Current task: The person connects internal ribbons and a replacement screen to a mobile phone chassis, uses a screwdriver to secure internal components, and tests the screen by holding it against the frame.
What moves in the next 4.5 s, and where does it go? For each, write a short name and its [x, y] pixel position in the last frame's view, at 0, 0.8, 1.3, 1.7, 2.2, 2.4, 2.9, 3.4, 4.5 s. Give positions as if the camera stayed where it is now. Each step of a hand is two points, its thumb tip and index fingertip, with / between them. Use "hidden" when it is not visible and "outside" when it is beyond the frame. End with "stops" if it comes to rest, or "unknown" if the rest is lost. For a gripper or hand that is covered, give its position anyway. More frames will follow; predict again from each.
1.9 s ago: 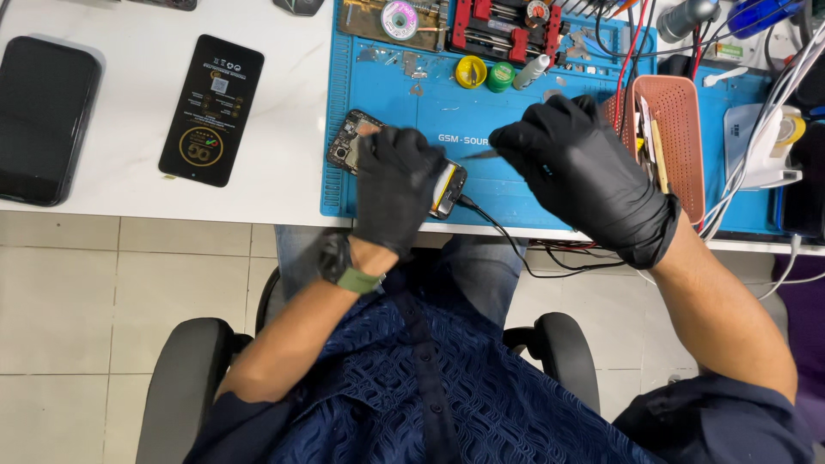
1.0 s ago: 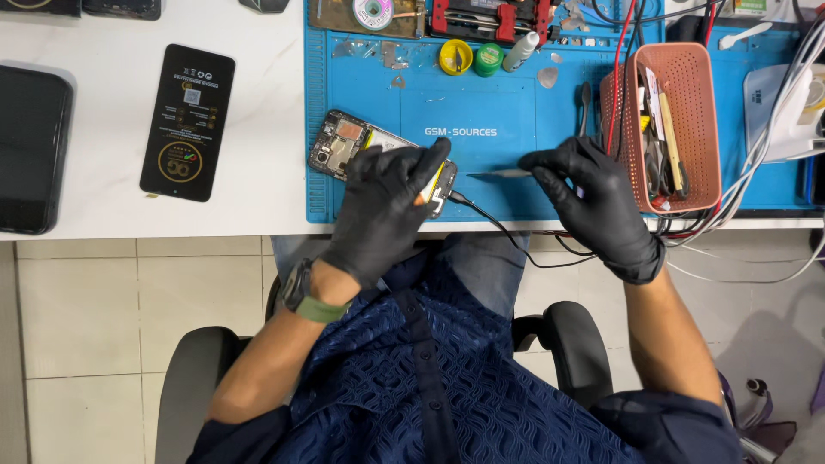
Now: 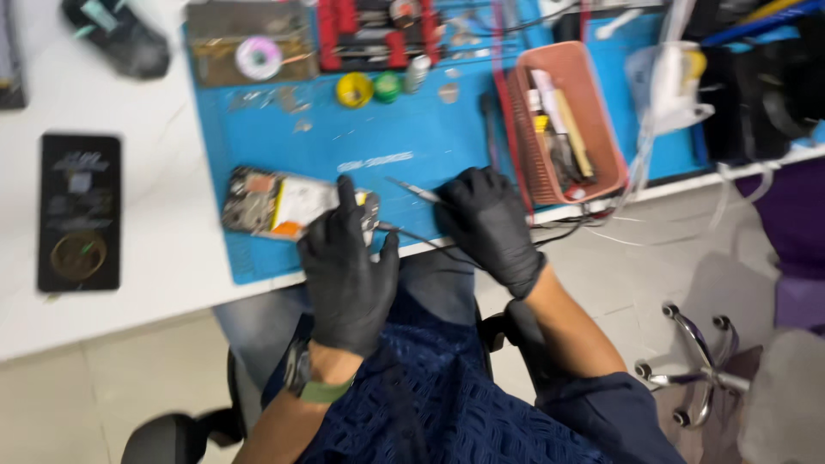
opened phone chassis with exposed battery: [300, 209] [303, 214] [297, 212] [290, 214] [296, 212] [296, 212] [296, 212] [296, 212] [316, 258]
small black speaker module: [370, 213] hidden hidden hidden [430, 205] [362, 191] [210, 159] [241, 145] [241, 145]
black charging cable: [436, 246] [436, 246] [436, 246] [436, 246] [436, 246] [436, 246] [436, 246] [436, 246] [471, 254]
left hand: [391, 236]/[347, 179] [410, 229]/[347, 195] [363, 204]/[329, 188] [355, 206]/[324, 187] [301, 240]/[302, 218] [363, 268]/[366, 242] [215, 152]/[211, 133] [229, 124]/[249, 118] [350, 313]/[331, 277]
right hand: [443, 213]/[444, 190] [343, 267]/[361, 177] [341, 262]/[355, 172] [342, 265]/[349, 184] [442, 203]/[456, 193] [414, 254]/[418, 261] [400, 279]/[393, 271] [403, 265]/[397, 257] [360, 308]/[375, 218]

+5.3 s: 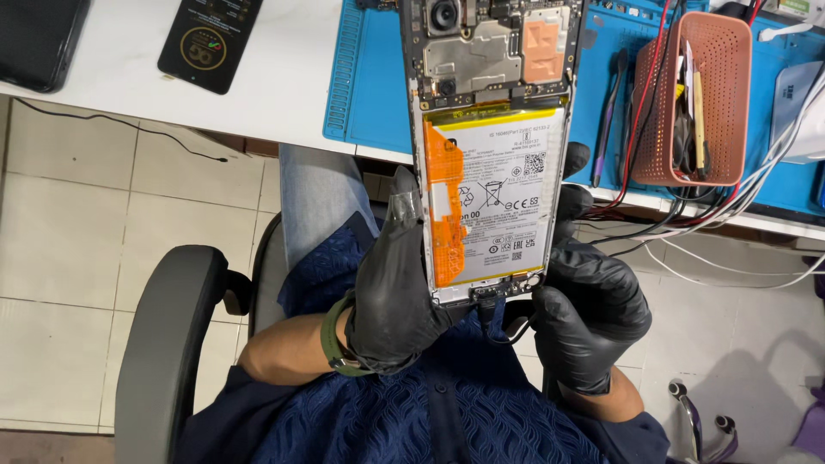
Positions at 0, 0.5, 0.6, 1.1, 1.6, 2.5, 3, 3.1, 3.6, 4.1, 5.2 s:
opened phone chassis with exposed battery: [490, 142] [492, 140] [489, 137] [473, 151] [474, 156] [404, 185] [393, 175] [396, 176] [437, 130] outside [104, 215]
black charging cable: [500, 335] [501, 331] [501, 328] [564, 264] [559, 266] [552, 273] [558, 272] [559, 271] [558, 267] hidden hidden
left hand: [474, 282]/[417, 223] [489, 271]/[438, 206] [491, 266]/[439, 199] [464, 272]/[402, 198] [420, 218]/[424, 181] [382, 150]/[414, 105] [406, 164]/[487, 125] [421, 167]/[490, 132] [441, 171]/[493, 157] outside [87, 200]/[113, 191]
right hand: [547, 290]/[569, 268] [537, 276]/[564, 256] [538, 276]/[569, 252] [454, 280]/[441, 274] [449, 276]/[436, 263] [416, 299]/[431, 276] [416, 275]/[439, 268] [416, 274]/[436, 262] [458, 248]/[451, 245] [331, 224]/[319, 193] unknown

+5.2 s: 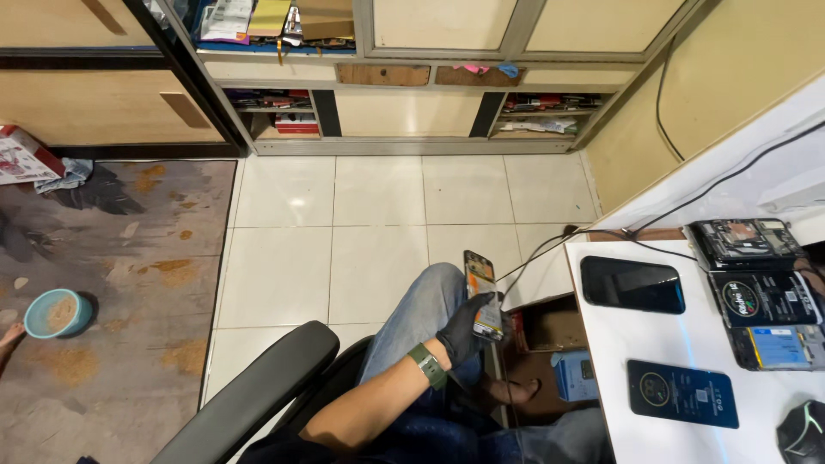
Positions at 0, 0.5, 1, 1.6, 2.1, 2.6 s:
opened phone chassis with exposed battery: [483, 295] [502, 302] [572, 339] [572, 361] [569, 372] [617, 407]
thin black charging cable: hidden [554, 422] [590, 456] outside outside outside
left hand: [500, 293]/[506, 303] [504, 338]/[506, 312] [577, 419]/[542, 347] [559, 426]/[548, 386] [544, 439]/[542, 402] [570, 439]/[590, 425]

